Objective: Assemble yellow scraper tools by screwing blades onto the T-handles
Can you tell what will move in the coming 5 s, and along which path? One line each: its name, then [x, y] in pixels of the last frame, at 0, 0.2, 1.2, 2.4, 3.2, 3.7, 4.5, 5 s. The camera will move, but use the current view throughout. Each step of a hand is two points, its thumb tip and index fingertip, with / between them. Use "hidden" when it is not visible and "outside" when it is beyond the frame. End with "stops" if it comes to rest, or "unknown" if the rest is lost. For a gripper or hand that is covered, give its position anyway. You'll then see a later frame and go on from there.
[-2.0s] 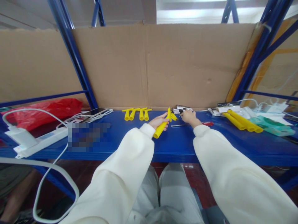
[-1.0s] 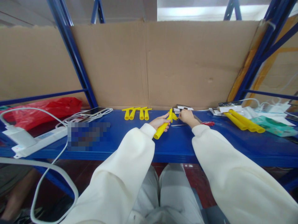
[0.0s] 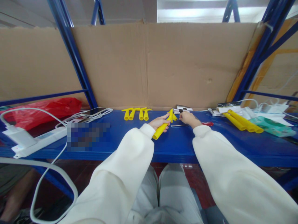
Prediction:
right hand: [180, 118]/[179, 118] [181, 118]/[180, 117] [181, 117]/[180, 118] [167, 110]/[169, 112] [166, 113]/[168, 113] [167, 114]/[169, 114] stops

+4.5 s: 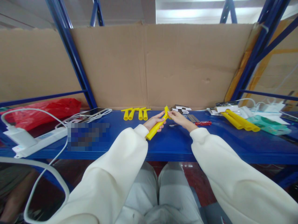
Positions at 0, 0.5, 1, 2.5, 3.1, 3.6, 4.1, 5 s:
red-handled screwdriver: [194, 124] [194, 124] [194, 124] [189, 122] [187, 115] [187, 115] [186, 115] [184, 117]
left hand: [165, 119]/[165, 110] [165, 119]/[164, 110] [161, 118]/[159, 110] [160, 118]/[157, 111] [161, 119]/[159, 112] [162, 119]/[160, 112] [161, 120]/[159, 112] [159, 120]/[158, 112]
right hand: [165, 112]/[168, 116] [165, 113]/[167, 115] [188, 108]/[187, 110] [193, 124]/[195, 122] [191, 120]/[194, 118] [190, 120]/[194, 118] stops

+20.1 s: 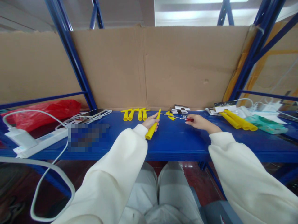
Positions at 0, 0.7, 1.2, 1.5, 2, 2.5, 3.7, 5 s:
red-handled screwdriver: [181, 119] [182, 118] [186, 119] [188, 121] stops
left hand: [160, 119]/[157, 112] [161, 119]/[158, 111] [158, 119]/[155, 111] [159, 122]/[155, 114] [159, 120]/[158, 114] [159, 121]/[159, 116] [154, 116]/[151, 111] [153, 117]/[150, 111]
right hand: [185, 121]/[186, 122] [186, 122]/[187, 122] [191, 122]/[191, 121] [193, 123]/[193, 122] [194, 124]/[193, 123] [191, 124]/[192, 123] [190, 123]/[190, 123] [178, 109]/[183, 107]

